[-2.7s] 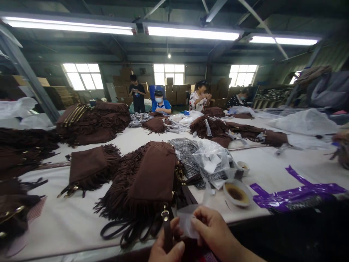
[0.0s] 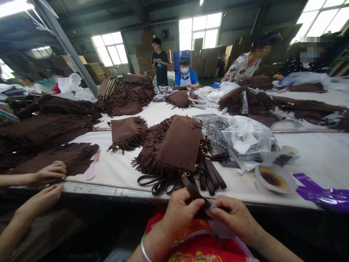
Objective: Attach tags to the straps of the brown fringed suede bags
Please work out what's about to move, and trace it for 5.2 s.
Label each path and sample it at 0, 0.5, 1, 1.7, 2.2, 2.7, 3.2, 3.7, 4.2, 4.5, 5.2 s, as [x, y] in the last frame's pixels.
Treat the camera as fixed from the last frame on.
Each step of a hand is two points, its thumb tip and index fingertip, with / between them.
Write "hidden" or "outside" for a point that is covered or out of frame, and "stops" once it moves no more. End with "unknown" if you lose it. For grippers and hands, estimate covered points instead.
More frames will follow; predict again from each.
brown fringed suede bag: [178, 144] [177, 144] [178, 145] [180, 149] [180, 150] [182, 150] [181, 149] [179, 147] stops
translucent white wrapping sheet: [219, 224] [220, 225] [204, 197] [212, 214] [213, 213] [213, 204] [213, 207] [199, 196] [195, 203] [196, 200] [200, 181]
left hand: [202, 201]/[205, 201] [192, 181]/[193, 192] [194, 173]/[192, 178] [195, 178]/[195, 180] [198, 179]/[200, 186] [200, 182]/[203, 188] [193, 180]/[196, 186] [202, 189]/[200, 184] [194, 190]/[199, 201] [200, 183]/[201, 192] [204, 194]/[205, 197]
right hand: [211, 210]/[213, 215] [213, 212]/[213, 219] [204, 191]/[210, 204] [201, 186]/[201, 196] [208, 193]/[206, 205] [205, 181]/[203, 190] [200, 184]/[197, 188] [195, 180]/[194, 185] [195, 174]/[197, 179] [197, 177]/[198, 182] [194, 183]/[194, 190]

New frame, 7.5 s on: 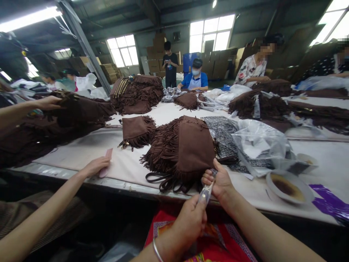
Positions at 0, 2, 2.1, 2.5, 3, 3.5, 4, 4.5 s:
translucent white wrapping sheet: [206, 194] hidden hidden hidden [210, 187] [204, 192] [202, 192] [200, 194]
right hand: [214, 159]/[212, 169] [290, 156]/[291, 155] unknown

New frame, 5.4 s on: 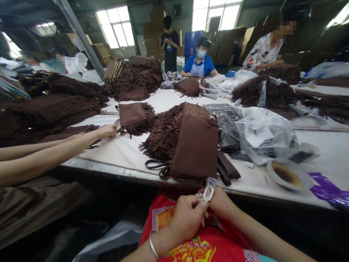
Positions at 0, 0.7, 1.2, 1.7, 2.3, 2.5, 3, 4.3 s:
brown fringed suede bag: [194, 145] [192, 144] [191, 144] [192, 145] [192, 149] [193, 151] [196, 153] [193, 153]
translucent white wrapping sheet: [208, 191] [193, 194] [191, 197] [192, 197] [192, 196] [199, 194] [199, 197] [192, 199]
left hand: [206, 200]/[206, 213] [189, 205]/[192, 205] [187, 206]/[190, 206] [188, 210]/[193, 207] [190, 202]/[191, 214] [192, 211]/[189, 215] [191, 202]/[193, 215] [194, 213]/[196, 215]
right hand: [199, 199]/[200, 203] [194, 191]/[189, 192] [187, 190]/[179, 190] [187, 195]/[180, 195] [192, 203]/[191, 208] [194, 217]/[198, 220] [216, 222]/[209, 215] [214, 168]/[212, 173]

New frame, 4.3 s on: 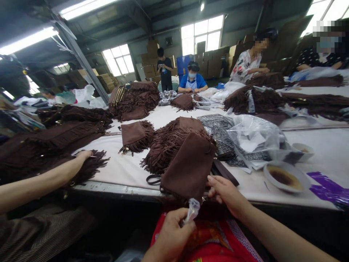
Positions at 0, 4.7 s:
translucent white wrapping sheet: [191, 211] [178, 166]
right hand: [209, 177]/[208, 182] [248, 140]/[246, 145]

